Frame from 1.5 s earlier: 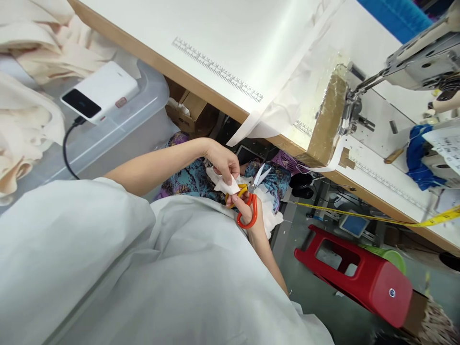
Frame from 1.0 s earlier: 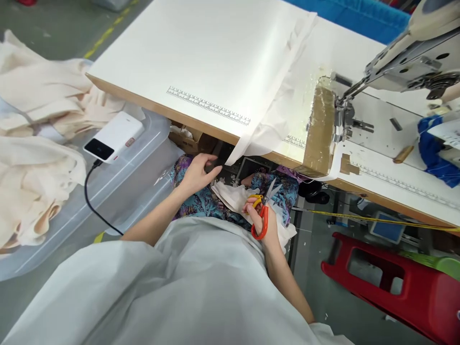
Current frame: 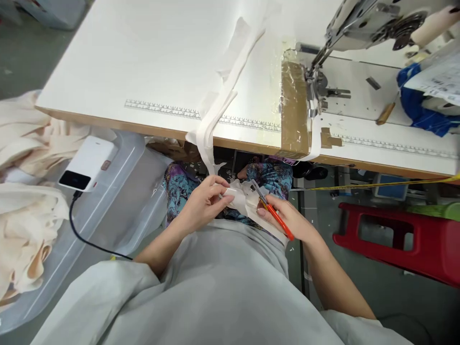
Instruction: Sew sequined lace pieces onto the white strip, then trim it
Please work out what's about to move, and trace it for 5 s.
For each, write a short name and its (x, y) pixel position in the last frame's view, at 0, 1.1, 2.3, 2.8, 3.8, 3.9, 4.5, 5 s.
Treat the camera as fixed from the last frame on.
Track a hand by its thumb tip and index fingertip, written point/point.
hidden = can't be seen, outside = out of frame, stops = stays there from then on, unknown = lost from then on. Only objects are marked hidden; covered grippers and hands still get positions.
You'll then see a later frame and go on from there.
orange and yellow scissors: (270, 208) (251, 204) (244, 192) (269, 198) (334, 246) (299, 230) (246, 200) (243, 200)
long white strip with lace pieces: (212, 120) (211, 128) (212, 130) (214, 129) (223, 133) (224, 136) stops
left hand: (235, 196)/(229, 202) (226, 186)/(223, 195) (229, 191)/(228, 188) (218, 99)/(214, 98) (217, 192)/(213, 194) (217, 188)/(215, 190) (211, 186)/(212, 194) (211, 185)/(209, 195)
right hand: (253, 212)/(266, 216) (237, 208)/(262, 208) (226, 198)/(231, 194) (248, 200)/(252, 198) (311, 241)/(322, 250) (281, 228)/(286, 236) (228, 208)/(253, 202) (227, 204)/(253, 202)

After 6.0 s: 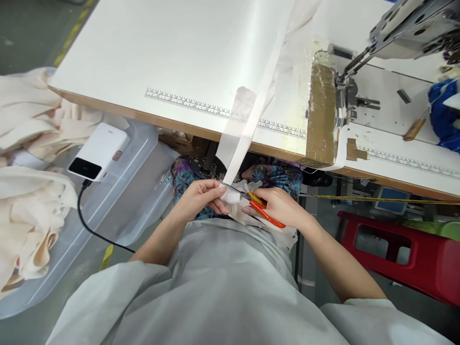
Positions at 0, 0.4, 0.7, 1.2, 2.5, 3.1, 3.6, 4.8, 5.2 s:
orange and yellow scissors: (256, 202) (261, 204) (272, 208) (293, 213) (261, 211) (257, 213) (260, 214) (248, 213) (250, 215)
long white strip with lace pieces: (247, 134) (261, 107) (261, 107) (220, 112) (232, 120) (232, 120) (234, 120) (231, 116) (232, 117)
cut white strip section: hidden (235, 202) (248, 200) (248, 200) hidden hidden hidden hidden hidden
left hand: (231, 188)/(225, 197) (231, 190)/(231, 191) (219, 168)/(224, 167) (177, 186)/(177, 185) (237, 190)/(230, 201) (238, 193)/(229, 204) (241, 194)/(232, 204) (240, 192)/(230, 198) (240, 194)/(229, 199)
right hand: (242, 207)/(264, 208) (246, 206)/(265, 208) (257, 210)/(273, 214) (278, 212)/(286, 220) (244, 217)/(267, 218) (241, 215)/(262, 218) (243, 215)/(264, 219) (234, 216)/(251, 223) (235, 218)/(256, 223)

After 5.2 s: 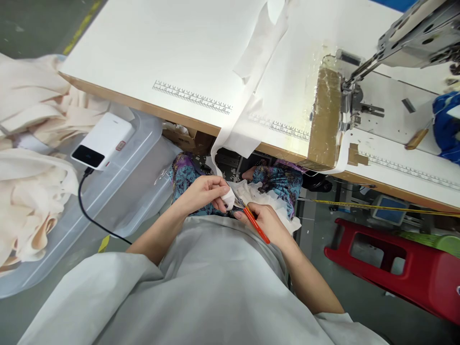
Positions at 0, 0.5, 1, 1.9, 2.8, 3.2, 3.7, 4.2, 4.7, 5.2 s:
orange and yellow scissors: (248, 213) (248, 212) (256, 203) (263, 199) (250, 200) (264, 204) (295, 234) (326, 263) (260, 217) (258, 216)
long white strip with lace pieces: (237, 113) (238, 112) (237, 114) (243, 105) (240, 110) (247, 100) (233, 124) (270, 145) (260, 146) (260, 145)
left hand: (240, 190)/(229, 195) (241, 189)/(230, 196) (239, 190)/(234, 194) (243, 196)/(244, 188) (236, 195)/(240, 190) (243, 164)/(243, 168) (252, 87)/(245, 97) (239, 196)/(231, 202) (234, 198)/(228, 205) (234, 196)/(226, 203)
right hand: (233, 215)/(254, 221) (235, 216)/(253, 222) (241, 204)/(244, 212) (244, 204)/(246, 198) (227, 201)/(230, 199) (246, 197)/(247, 200) unknown

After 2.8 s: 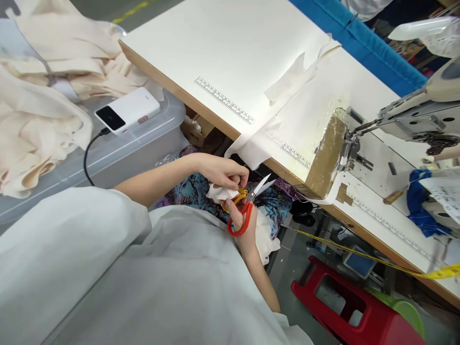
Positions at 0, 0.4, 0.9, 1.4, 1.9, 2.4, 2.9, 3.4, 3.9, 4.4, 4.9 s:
orange and yellow scissors: (247, 202) (258, 210) (277, 245) (296, 281) (250, 221) (248, 220) (245, 218) (243, 217) (247, 208) (262, 215) (266, 219)
long white strip with lace pieces: (262, 123) (271, 116) (250, 133) (279, 160) (269, 158) (270, 158) (271, 157) (270, 158) (288, 143) (290, 140) (220, 111)
cut white strip section: hidden hidden hidden hidden hidden hidden hidden hidden (230, 199) (242, 199) (242, 199)
left hand: (237, 192)/(242, 190) (253, 167)/(251, 172) (281, 107)/(272, 113) (239, 195)/(228, 199) (235, 195)/(224, 201) (235, 193)/(224, 199) (236, 193)/(224, 199) (235, 194)/(222, 201) (232, 194)/(228, 194) (262, 171)/(256, 168) (206, 178)/(207, 180)
right hand: (227, 196)/(228, 196) (245, 198)/(243, 202) unknown

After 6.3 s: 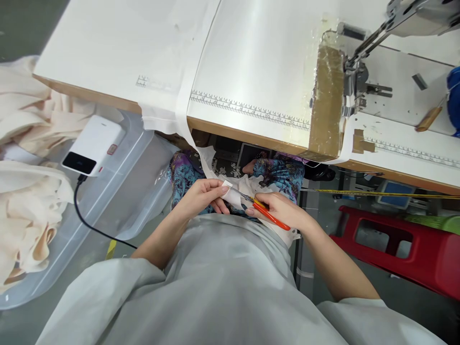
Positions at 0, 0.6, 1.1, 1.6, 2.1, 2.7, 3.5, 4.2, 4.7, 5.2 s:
orange and yellow scissors: (261, 207) (259, 207) (255, 208) (252, 192) (275, 188) (274, 183) (254, 189) (252, 197) (251, 200) (251, 203)
long white strip with lace pieces: (182, 113) (183, 112) (184, 110) (183, 110) (186, 104) (182, 99) (177, 113) (180, 104) stops
left hand: (236, 187)/(229, 197) (236, 188)/(229, 199) (237, 191)/(229, 202) (240, 193)/(235, 191) (194, 97)/(187, 85) (249, 178)/(240, 185) (230, 182)/(224, 181) (240, 184)/(235, 187) (241, 180)/(233, 184) (236, 177)/(231, 184)
right hand: (243, 211)/(266, 211) (243, 210)/(265, 212) (239, 210)/(259, 213) (235, 200)/(241, 197) (249, 191)/(256, 189) (247, 184)/(254, 183) (232, 192)/(235, 192) (239, 200)/(246, 209) (238, 205)/(249, 213) (237, 205)/(254, 212)

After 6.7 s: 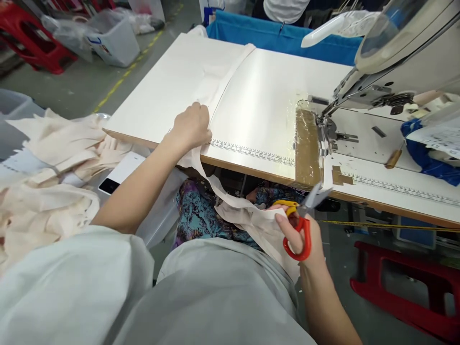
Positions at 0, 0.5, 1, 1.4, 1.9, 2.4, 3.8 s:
orange and yellow scissors: (300, 217) (284, 230) (269, 241) (251, 223) (249, 222) (248, 224) (258, 226)
long white strip with lace pieces: (197, 153) (220, 165) (229, 169) (228, 167) (228, 166) (229, 166) (236, 146)
left hand: (212, 133)/(208, 118) (215, 160)/(215, 164) (226, 215)/(224, 219) (221, 212)/(221, 219) (220, 210)/(220, 219) (221, 210)/(220, 220) (226, 181)/(223, 182)

